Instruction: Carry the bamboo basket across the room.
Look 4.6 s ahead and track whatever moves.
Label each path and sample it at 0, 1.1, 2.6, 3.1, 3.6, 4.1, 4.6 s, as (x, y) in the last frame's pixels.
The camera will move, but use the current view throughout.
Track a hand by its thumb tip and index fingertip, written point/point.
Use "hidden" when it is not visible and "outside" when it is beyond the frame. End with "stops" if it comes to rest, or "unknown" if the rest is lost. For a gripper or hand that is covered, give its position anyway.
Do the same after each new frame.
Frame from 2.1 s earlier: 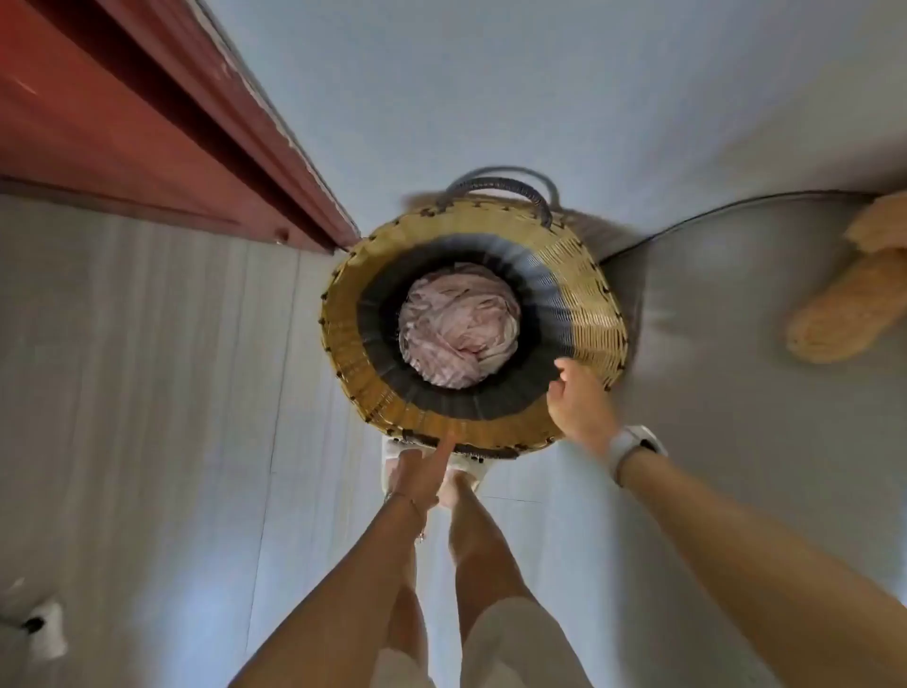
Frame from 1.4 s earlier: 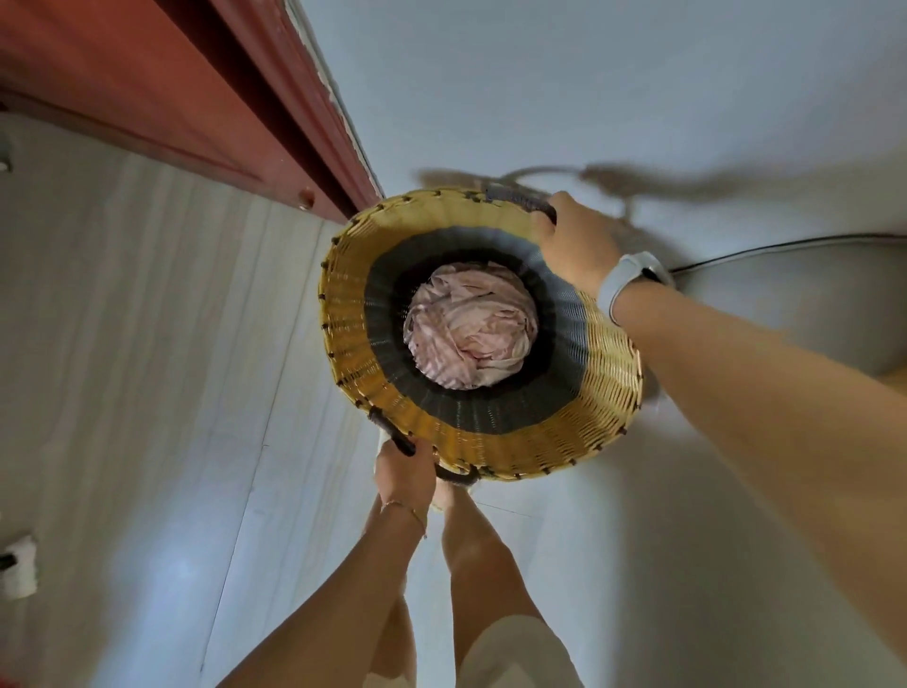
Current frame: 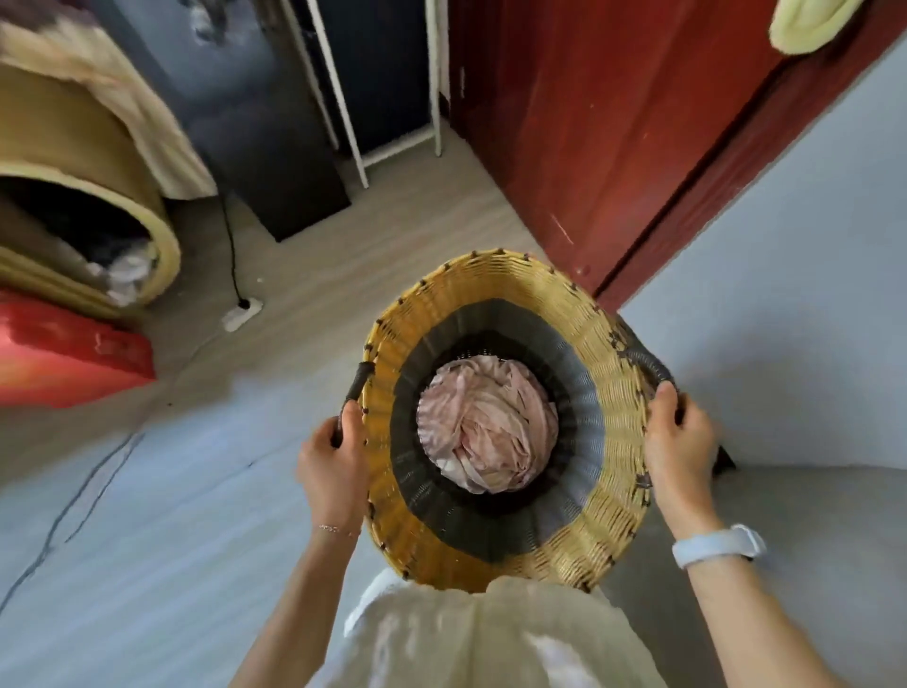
woven bamboo basket with pink cloth: (503, 421) outside hidden hidden hidden hidden hidden
left hand: (343, 405)/(356, 441) outside unknown
right hand: (656, 380)/(649, 427) outside unknown

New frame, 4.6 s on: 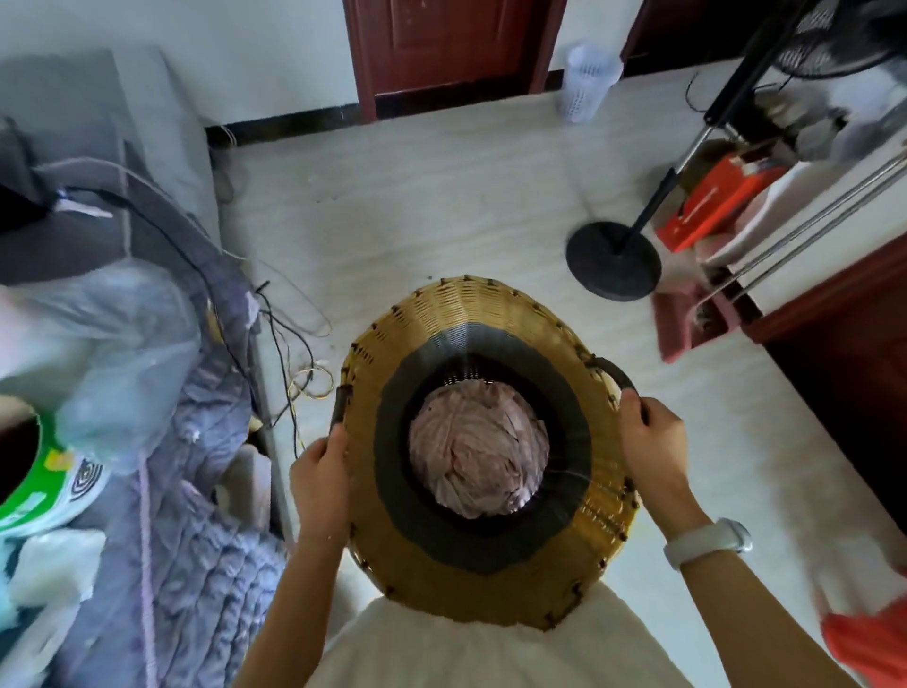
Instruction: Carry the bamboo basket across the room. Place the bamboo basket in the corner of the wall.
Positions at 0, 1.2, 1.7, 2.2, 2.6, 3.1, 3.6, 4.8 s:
woven bamboo basket with pink cloth: (486, 450) (349, 70) outside outside outside (237, 45) (239, 33) (260, 63)
left hand: (341, 429)/(357, 453) (266, 86)/(280, 94) outside/(224, 11) outside outside (190, 47)/(198, 52) (204, 45)/(189, 49) (200, 50)/(198, 58)
right hand: (628, 391)/(625, 430) (420, 45)/(418, 51) outside outside outside (287, 33)/(291, 46) (277, 11)/(288, 14) (316, 61)/(322, 64)

